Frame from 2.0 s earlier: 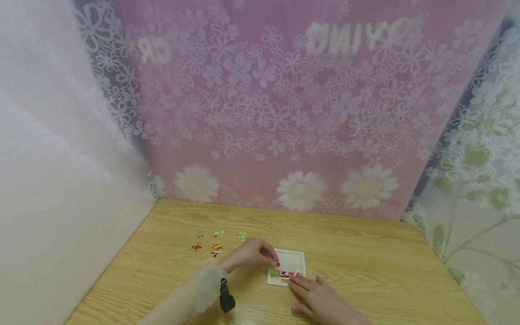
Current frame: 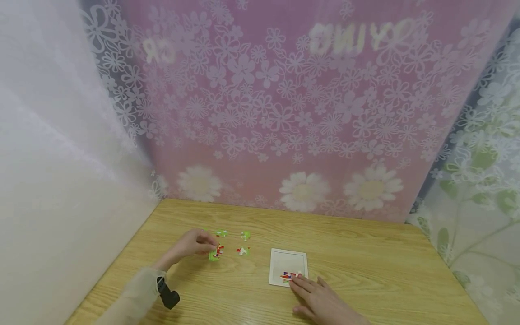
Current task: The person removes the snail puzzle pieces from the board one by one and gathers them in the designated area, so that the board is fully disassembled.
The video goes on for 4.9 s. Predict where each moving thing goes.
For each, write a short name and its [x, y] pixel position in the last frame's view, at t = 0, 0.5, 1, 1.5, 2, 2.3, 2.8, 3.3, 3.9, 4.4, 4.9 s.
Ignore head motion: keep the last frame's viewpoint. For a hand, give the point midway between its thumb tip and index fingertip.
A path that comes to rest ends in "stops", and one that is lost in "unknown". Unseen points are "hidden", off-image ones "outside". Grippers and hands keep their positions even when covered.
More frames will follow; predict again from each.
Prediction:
green and red corner puzzle piece: [214, 255] [194, 259] [187, 266] stops
left hand: [222, 246] [205, 249] [199, 258] [198, 261] [200, 245] [215, 237] [241, 238] [270, 245] [292, 262] [295, 267] [296, 267]

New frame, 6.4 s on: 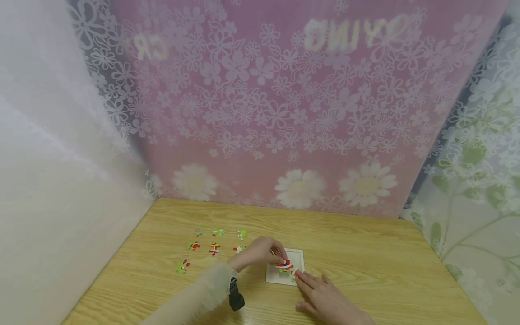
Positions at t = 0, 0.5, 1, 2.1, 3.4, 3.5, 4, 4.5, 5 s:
red striped edge puzzle piece: [284, 266] [269, 258] [246, 253] [211, 264] stops
left hand: [290, 261] [275, 251] [253, 247] [219, 258] [237, 240] [244, 240] [277, 248] [298, 259] [305, 264]

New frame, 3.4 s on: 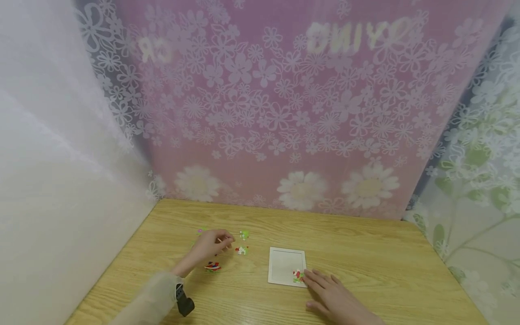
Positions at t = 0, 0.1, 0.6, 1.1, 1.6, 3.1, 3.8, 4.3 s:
red, white and green corner puzzle piece: [298, 275] [298, 275] [298, 275] [298, 275] [298, 275] [280, 260] [255, 258] [241, 262]
left hand: [240, 240] [246, 241] [279, 249] [300, 260] [307, 265] [287, 252] [262, 248] [249, 254]

